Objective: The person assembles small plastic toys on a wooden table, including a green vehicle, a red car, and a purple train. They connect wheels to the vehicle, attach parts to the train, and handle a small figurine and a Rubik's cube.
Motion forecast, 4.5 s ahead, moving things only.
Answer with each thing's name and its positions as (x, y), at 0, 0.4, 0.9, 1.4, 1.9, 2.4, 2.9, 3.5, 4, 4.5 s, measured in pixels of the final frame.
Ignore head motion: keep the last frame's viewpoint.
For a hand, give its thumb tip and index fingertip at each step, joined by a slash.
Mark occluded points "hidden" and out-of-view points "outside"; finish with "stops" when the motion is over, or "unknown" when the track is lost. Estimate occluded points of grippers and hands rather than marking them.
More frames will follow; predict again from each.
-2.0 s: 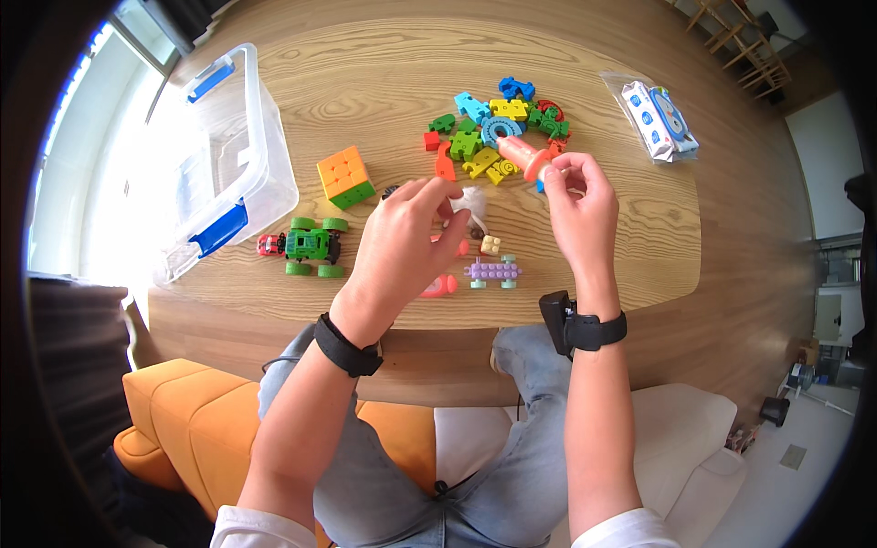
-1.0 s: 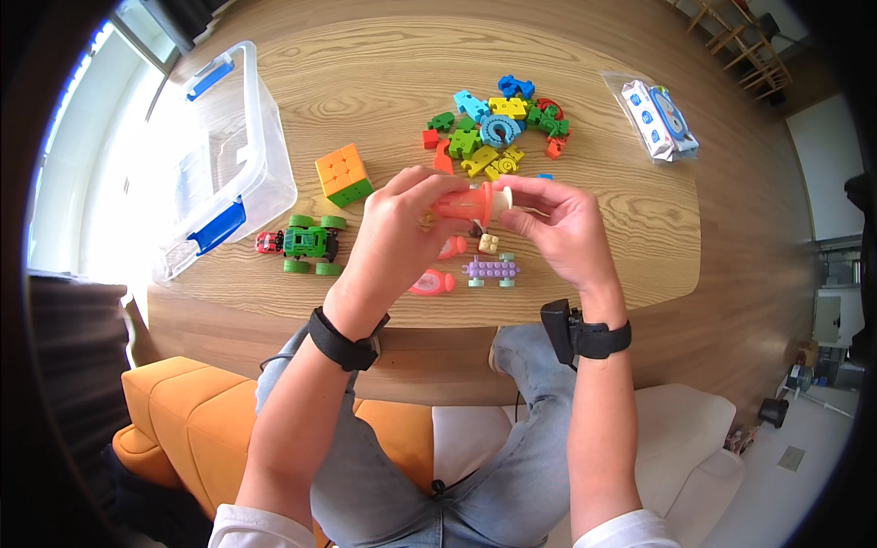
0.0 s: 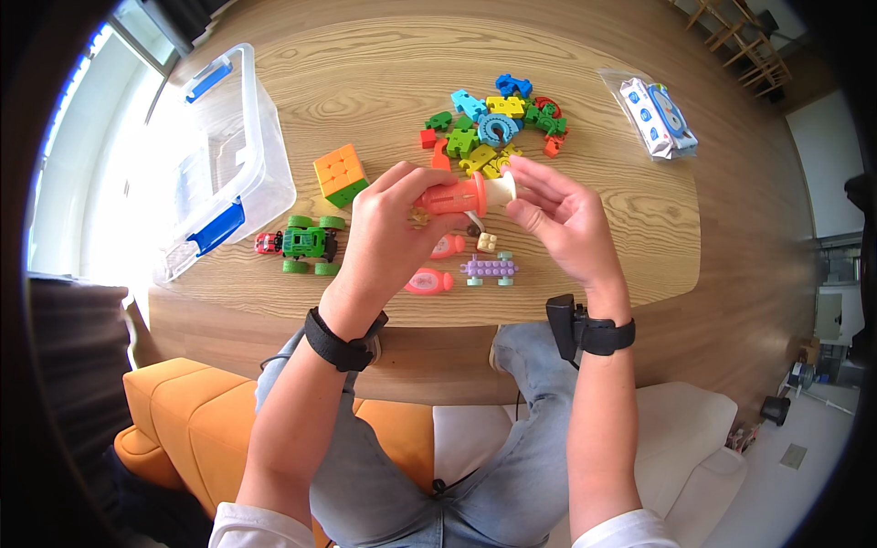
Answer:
pink toy syringe: (463, 196) (465, 206) (458, 200) (493, 212) (538, 210) (550, 212) (546, 213) (538, 204) (513, 191) (498, 179)
left hand: (459, 218)/(451, 179) (462, 227)/(457, 190) (456, 218)/(444, 181) (491, 239)/(481, 195) (463, 214)/(458, 188) (461, 214)/(464, 194) (463, 214)/(461, 203) (477, 223)/(477, 204) (494, 233)/(489, 190) (481, 220)/(473, 180)
right hand: (501, 205)/(505, 162) (493, 214)/(488, 183) (494, 205)/(492, 170) (529, 161)/(489, 175) (562, 172)/(549, 146) (589, 172)/(570, 179) (573, 175)/(565, 169) (567, 166)/(561, 155) (551, 154)/(527, 145) (507, 172)/(512, 137)

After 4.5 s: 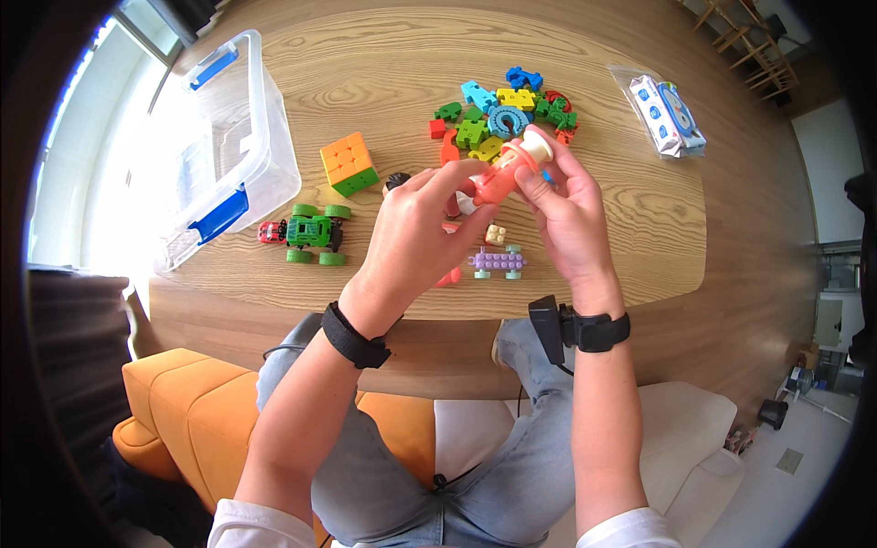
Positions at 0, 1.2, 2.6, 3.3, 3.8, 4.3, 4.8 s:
pink toy syringe: (508, 171) (441, 212) (428, 259) (427, 263) (449, 259) stops
left hand: (491, 211)/(483, 171) (426, 226)/(432, 187) (403, 260)/(405, 238) (404, 277)/(413, 232) (412, 288)/(413, 223) (419, 283)/(415, 227) (423, 294)/(424, 235)
right hand: (518, 164)/(523, 129) (456, 234)/(461, 187) (444, 266)/(435, 244) (443, 273)/(437, 244) (516, 200)/(532, 203) (572, 180)/(581, 184) (562, 194)/(571, 197)

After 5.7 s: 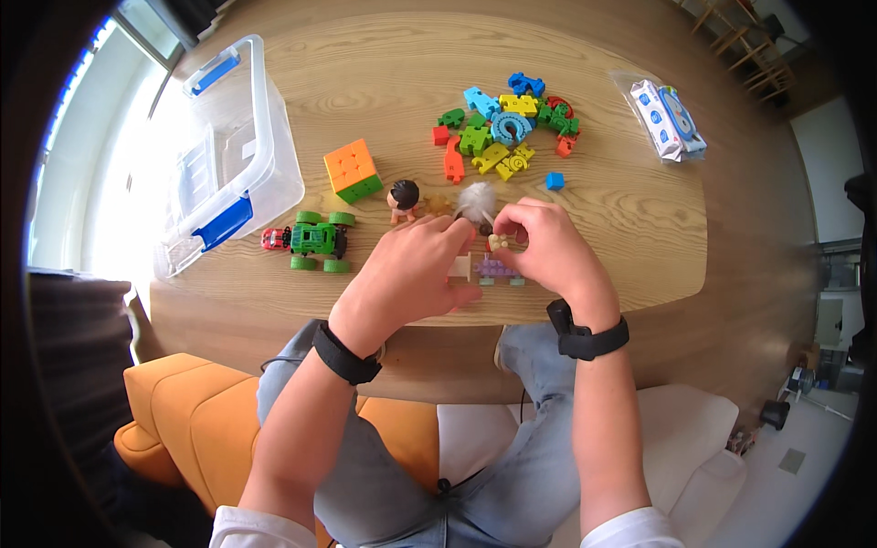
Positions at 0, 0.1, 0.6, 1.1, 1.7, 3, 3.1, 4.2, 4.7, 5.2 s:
cream building block: (499, 242) (498, 242) (511, 239) (504, 268) (527, 226) (526, 212) (525, 212) (495, 263) stops
red cylinder block: hidden hidden (496, 247) (501, 244) (507, 240) (490, 204) (491, 206) (467, 195) stops
left hand: (474, 292)/(457, 250) (472, 291)/(455, 249) (466, 283)/(452, 242) (457, 282)/(460, 242) (487, 277)/(485, 234) (474, 215)/(484, 191) (473, 219)/(483, 194) (460, 211)/(457, 186) stops
right hand: (500, 253)/(500, 234) (499, 253)/(499, 232) (508, 251)/(513, 233) (508, 276)/(509, 259) (522, 236)/(525, 211) (523, 225)/(527, 194) (520, 226)/(527, 193) (496, 273)/(499, 256) (489, 279)/(493, 258) (488, 278)/(492, 256)

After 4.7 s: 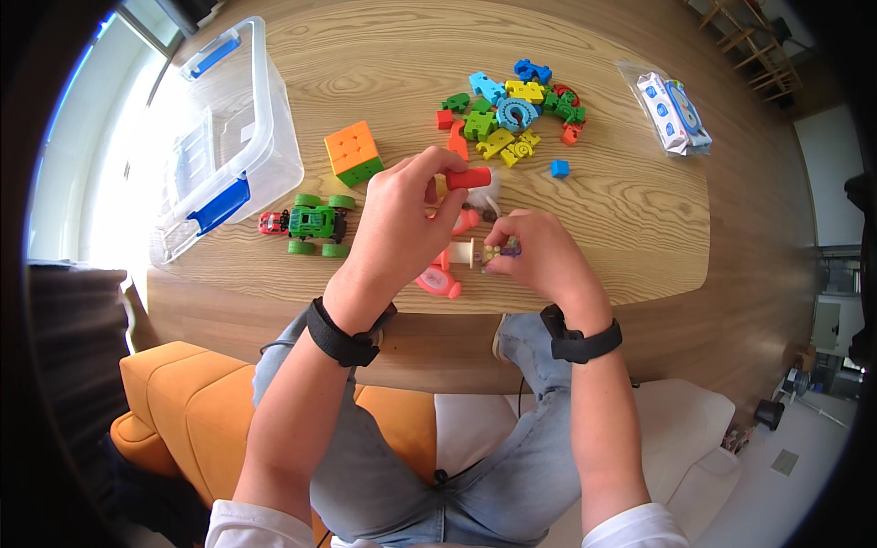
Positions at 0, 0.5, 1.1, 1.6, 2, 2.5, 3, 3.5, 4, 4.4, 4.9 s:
cream building block: (491, 252) (492, 250) (510, 240) (511, 253) stops
red cylinder block: (469, 178) (468, 179) (466, 177) (469, 180) (470, 181) (472, 183) (513, 190) (600, 178) (587, 176) (587, 177) (590, 169)
right hand: (490, 267)/(494, 246) (490, 265)/(494, 243) (508, 249)/(514, 233) (511, 262)/(514, 246) (510, 261)/(514, 243) (508, 259)/(516, 222) (508, 205)/(507, 180) (590, 178)/(601, 164) (580, 177)/(595, 160) (576, 183)/(593, 163) (590, 190)/(617, 163)

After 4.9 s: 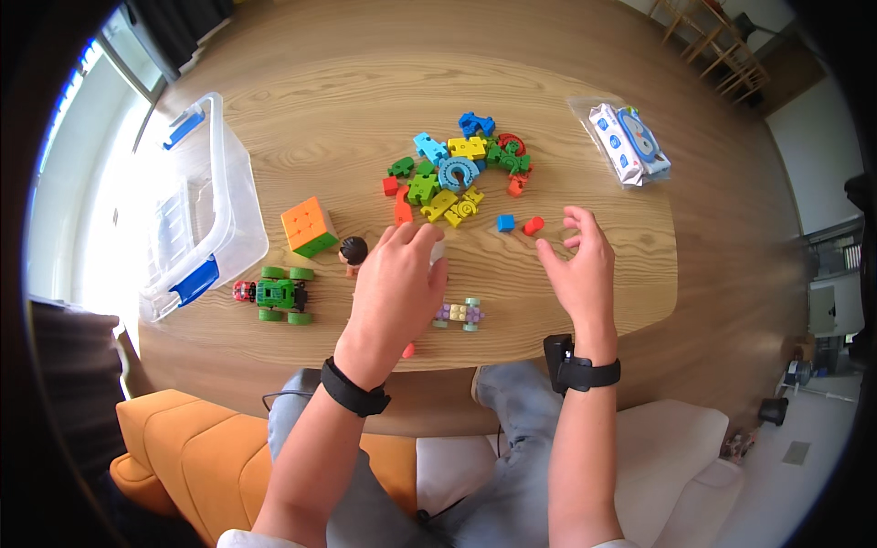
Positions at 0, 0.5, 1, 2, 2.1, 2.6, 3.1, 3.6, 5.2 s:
red cylinder block: (533, 225) (533, 225) (533, 225) (533, 225) (533, 226) (531, 223) (491, 250) (488, 257) (485, 259)
left hand: (436, 265)/(435, 242) (440, 224)/(443, 197) (447, 237)/(439, 210) (501, 282)/(508, 267) (503, 280)/(512, 265) (477, 275)/(492, 261) (453, 264)/(461, 244) (463, 274)/(471, 256) (390, 218)/(390, 186)
right hand: (539, 242)/(566, 211) (531, 247)/(549, 199) (542, 272)/(560, 222) (534, 243)/(536, 212) (533, 242)/(537, 213) (532, 235)/(550, 201) (491, 262)/(496, 226) (488, 269)/(481, 256) (531, 226)/(521, 211)

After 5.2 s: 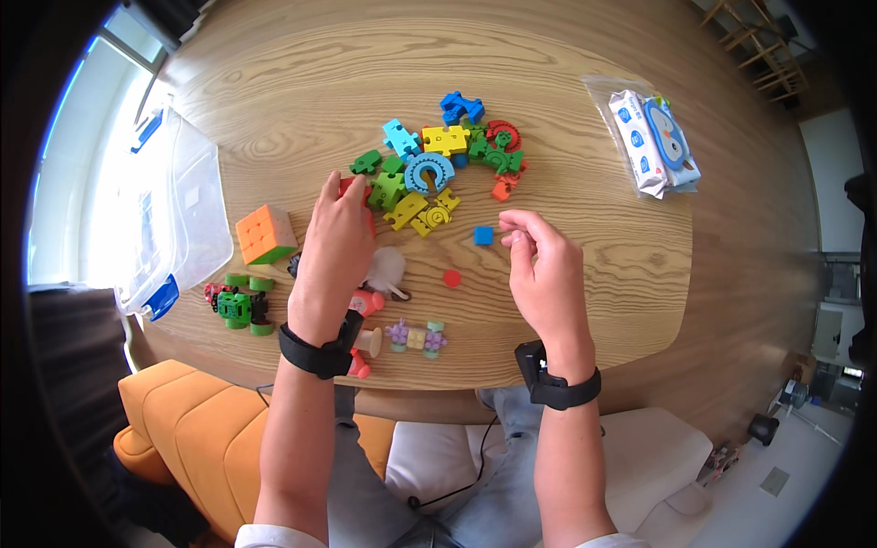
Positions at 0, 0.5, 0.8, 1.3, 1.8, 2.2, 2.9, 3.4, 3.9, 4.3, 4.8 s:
red cylinder block: (451, 278) (451, 278) (451, 278) (451, 278) (451, 278) (451, 278) (435, 267) (426, 268) stops
red cube block: (347, 185) (360, 181) (366, 180) (441, 215) (469, 237) (492, 237) (491, 243) (487, 247) (477, 264) (473, 271) (471, 269)
left hand: (357, 214)/(358, 176) (354, 193)/(357, 167) (362, 189)/(359, 160) (432, 227)/(435, 200) (458, 249)/(468, 216) (450, 287)/(456, 264) (431, 275)/(437, 257) (421, 274)/(421, 260) (422, 284)/(424, 257) (421, 275)/(414, 242) (388, 237)/(384, 213)
right hand: (517, 235)/(505, 216) (504, 235)/(498, 221) (497, 233)/(488, 221) (489, 242)/(492, 212) (472, 250)/(478, 221) (496, 248)/(500, 226) (494, 254)/(497, 232) (492, 256)/(496, 234) (481, 271)/(482, 254) (476, 276)/(474, 264) (478, 273)/(472, 259)

